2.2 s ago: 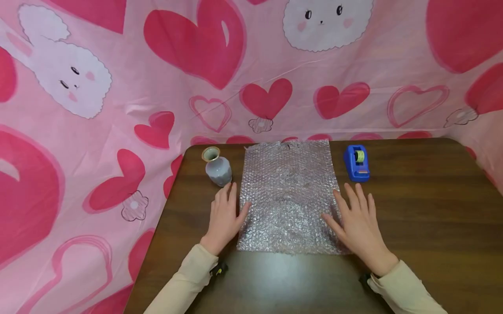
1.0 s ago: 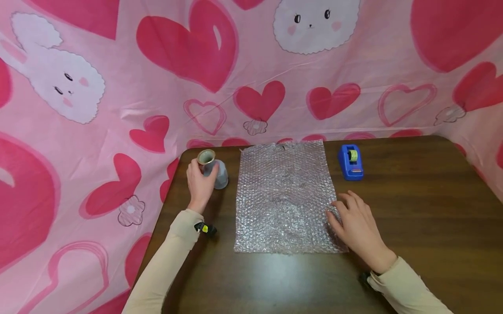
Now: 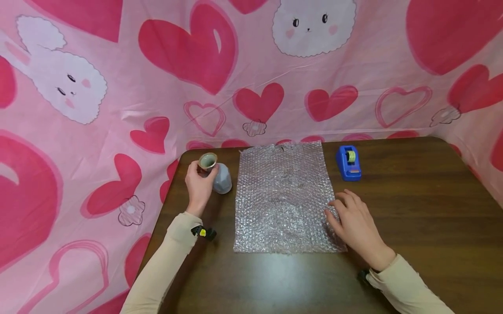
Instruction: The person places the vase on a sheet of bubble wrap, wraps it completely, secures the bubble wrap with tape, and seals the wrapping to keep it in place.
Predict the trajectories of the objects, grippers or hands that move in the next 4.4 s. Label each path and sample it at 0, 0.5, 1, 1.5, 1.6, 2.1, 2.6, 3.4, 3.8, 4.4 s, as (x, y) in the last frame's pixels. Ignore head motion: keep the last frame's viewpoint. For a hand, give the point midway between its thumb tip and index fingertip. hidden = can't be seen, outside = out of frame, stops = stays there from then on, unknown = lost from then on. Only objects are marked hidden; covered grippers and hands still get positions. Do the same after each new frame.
gray-blue ceramic vase: (219, 176) (230, 183) (251, 196) (272, 207) (276, 208) (287, 214) (288, 218) (288, 223) (287, 228) (284, 233)
left hand: (210, 165) (224, 172) (247, 185) (271, 196) (275, 197) (280, 201) (279, 203) (271, 214) (267, 227) (264, 235)
right hand: (331, 213) (322, 212) (311, 214) (295, 220) (294, 221) (292, 220) (292, 222) (297, 228) (297, 233) (293, 236)

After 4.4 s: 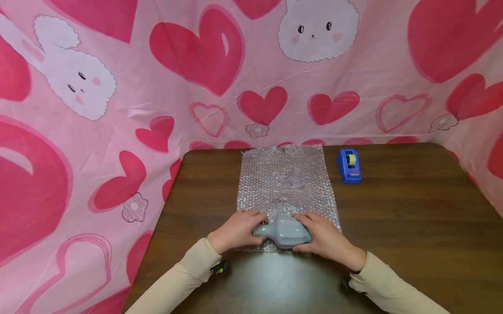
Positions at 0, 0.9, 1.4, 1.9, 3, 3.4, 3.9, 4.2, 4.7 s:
gray-blue ceramic vase: (285, 232) (288, 232) (287, 230) (288, 230) (289, 228) (290, 228) (288, 227) (288, 226) (291, 223)
left hand: (266, 234) (287, 236) (287, 233) (288, 232) (289, 230) (289, 226) (289, 227) stops

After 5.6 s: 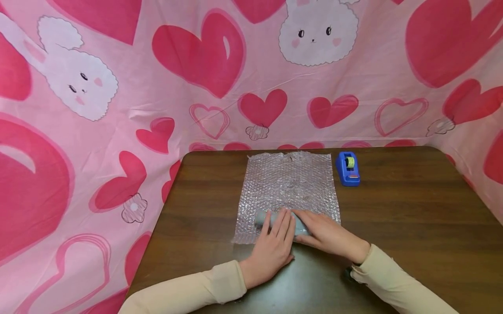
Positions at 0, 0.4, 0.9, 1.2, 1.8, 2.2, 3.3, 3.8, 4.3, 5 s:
left hand: (296, 240) (299, 236) (298, 231) (293, 227) (292, 223) (292, 221) (294, 219) (292, 222) stops

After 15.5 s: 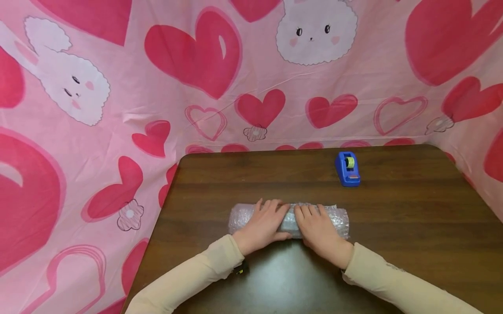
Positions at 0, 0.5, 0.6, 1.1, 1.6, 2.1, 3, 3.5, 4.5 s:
gray-blue ceramic vase: (289, 222) (290, 223) (290, 223) (291, 226) stops
clear bubble wrap sheet: (288, 221) (289, 222) (289, 222) (288, 226) (289, 224) (290, 227) (289, 228) (288, 231) (290, 227)
left hand: (292, 223) (291, 229) (292, 229) (293, 230) (290, 228) (290, 232) (291, 231) (291, 235) (289, 230)
right hand: (301, 225) (301, 229) (302, 230) (300, 233) (300, 223) (300, 232) (303, 236) (304, 238) (298, 231)

